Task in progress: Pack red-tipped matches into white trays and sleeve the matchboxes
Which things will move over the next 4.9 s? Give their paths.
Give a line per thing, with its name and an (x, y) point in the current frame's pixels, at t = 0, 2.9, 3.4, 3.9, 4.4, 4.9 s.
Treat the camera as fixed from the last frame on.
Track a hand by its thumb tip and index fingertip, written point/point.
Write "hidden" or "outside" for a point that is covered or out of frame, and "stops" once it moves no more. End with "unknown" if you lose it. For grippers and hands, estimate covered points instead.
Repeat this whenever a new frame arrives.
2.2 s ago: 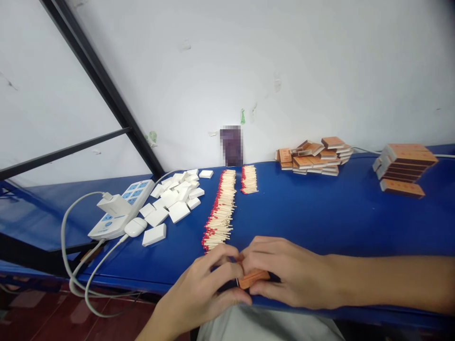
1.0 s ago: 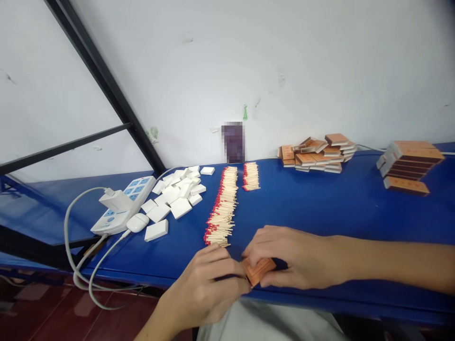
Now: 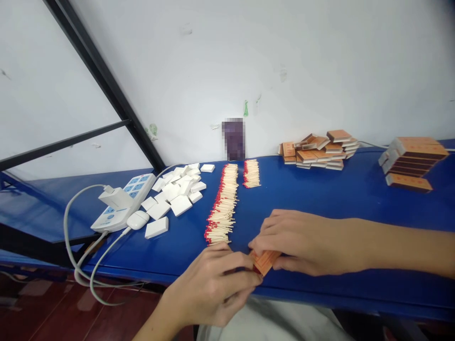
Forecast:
orange matchbox: (265, 260) (413, 172) (406, 174) stops
white matchbox tray: (156, 227) (157, 252) (218, 271) (202, 268) stops
left hand: (249, 282)/(262, 284) (163, 259)/(170, 238) (206, 279)/(199, 283) (187, 277)/(178, 281) (179, 264)/(162, 291) (186, 256)/(185, 277)
right hand: (274, 266)/(264, 263) (397, 187)/(388, 177) (259, 228)/(268, 225) (229, 255)/(224, 253) (230, 253)/(223, 251) (231, 257)/(220, 256)

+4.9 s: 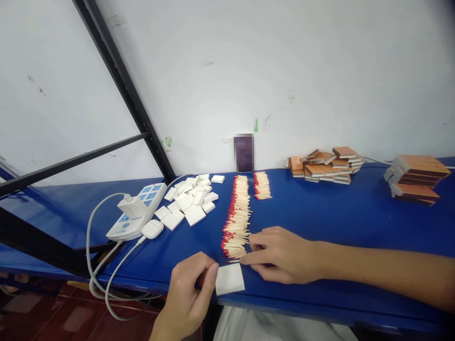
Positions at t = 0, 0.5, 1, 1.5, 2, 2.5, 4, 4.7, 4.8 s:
white matchbox tray: (230, 279) (231, 278) (230, 283) (238, 308) (236, 299) (239, 291) (245, 290) stops
left hand: (213, 265)/(213, 285) (225, 268)/(230, 266) (234, 292)/(234, 278) (252, 337)/(240, 290) (244, 317)/(239, 281) (228, 300)/(242, 275) (238, 299)/(236, 277) (238, 296)/(238, 273) (238, 297)/(238, 273)
right hand: (255, 267)/(243, 266) (256, 261)/(255, 265) (256, 262)/(250, 265) (255, 264)/(249, 264) (254, 262)/(248, 265) (254, 260)/(251, 262) (256, 258)/(253, 263) (257, 260)/(256, 265) (257, 261)/(256, 265)

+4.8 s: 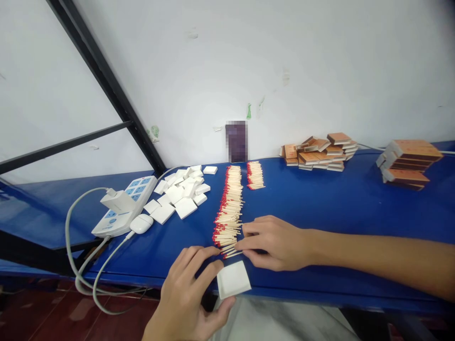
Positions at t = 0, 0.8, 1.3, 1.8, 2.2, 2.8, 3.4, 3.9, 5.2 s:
right hand: (247, 253)/(247, 257) (247, 252)/(245, 257) (248, 256)/(244, 259) (248, 253)/(244, 257) (250, 253)/(244, 258) (248, 249)/(241, 252) (247, 249)/(239, 251) (247, 249)/(242, 250) (246, 251)/(244, 254)

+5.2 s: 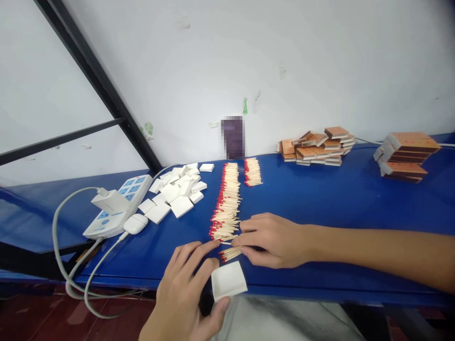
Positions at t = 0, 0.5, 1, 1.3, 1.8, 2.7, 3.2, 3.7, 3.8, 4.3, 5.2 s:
right hand: (243, 250)/(241, 253) (243, 247)/(235, 247) (243, 248)/(232, 246) (244, 248)/(238, 249) (245, 248)/(245, 252) (246, 256)/(237, 258) (244, 259)/(234, 257) (243, 257)/(234, 255) (243, 258)/(234, 256) (242, 254)/(237, 251) (243, 254)/(233, 249)

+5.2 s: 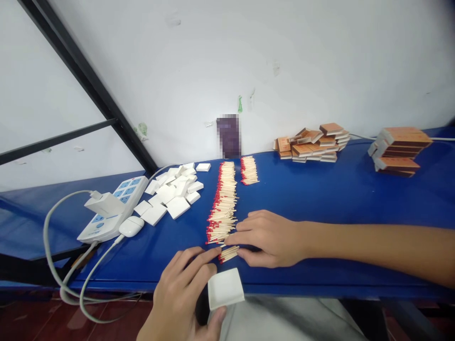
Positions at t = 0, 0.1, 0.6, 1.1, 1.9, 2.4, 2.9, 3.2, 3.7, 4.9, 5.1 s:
white matchbox tray: (225, 288) (226, 288) (226, 288) (229, 289) (219, 272) (223, 276) (223, 281) (224, 290) (226, 291) (223, 281) (224, 282)
left hand: (219, 300)/(220, 275) (220, 300)/(220, 275) (221, 299)/(219, 273) (226, 303)/(222, 273) (212, 281)/(213, 264) (217, 288)/(216, 267) (217, 292)/(216, 271) (220, 301)/(219, 276) (225, 307)/(221, 278) (218, 291)/(217, 271) (217, 292)/(217, 271)
right hand: (239, 253)/(229, 248) (239, 253)/(228, 248) (238, 254)/(228, 248) (239, 253)/(229, 249) (240, 248)/(239, 249) (241, 249)/(237, 248) (241, 250)/(231, 247) stops

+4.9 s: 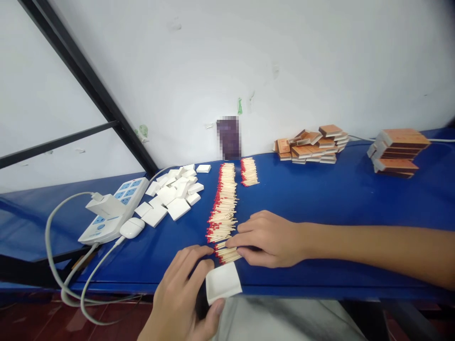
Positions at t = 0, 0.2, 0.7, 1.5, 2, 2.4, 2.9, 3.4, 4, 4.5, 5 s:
white matchbox tray: (223, 282) (224, 284) (223, 290) (225, 298) (225, 297) (225, 296) (224, 297) (224, 297) (222, 304) (225, 296) (225, 292)
small bunch of red-tipped matches: (228, 254) (228, 254) (229, 255) (230, 258) (229, 258) (229, 259) (227, 260) (227, 260) (229, 260) (232, 260) (246, 255)
left hand: (218, 293)/(217, 272) (217, 294)/(217, 272) (220, 300)/(218, 276) (220, 312)/(218, 282) (220, 312)/(218, 281) (219, 311)/(218, 281) (220, 310)/(218, 281) (219, 310)/(217, 279) (217, 320)/(215, 288) (222, 314)/(216, 284) (222, 305)/(216, 280)
right hand: (240, 252)/(231, 251) (240, 252)/(232, 251) (241, 252)/(236, 253) (243, 266)/(237, 266) (241, 263)/(235, 265) (239, 263)/(235, 263) (239, 262)/(233, 263) (240, 260)/(230, 258) (238, 267)/(232, 253) (241, 261)/(250, 260) (261, 254)/(271, 259)

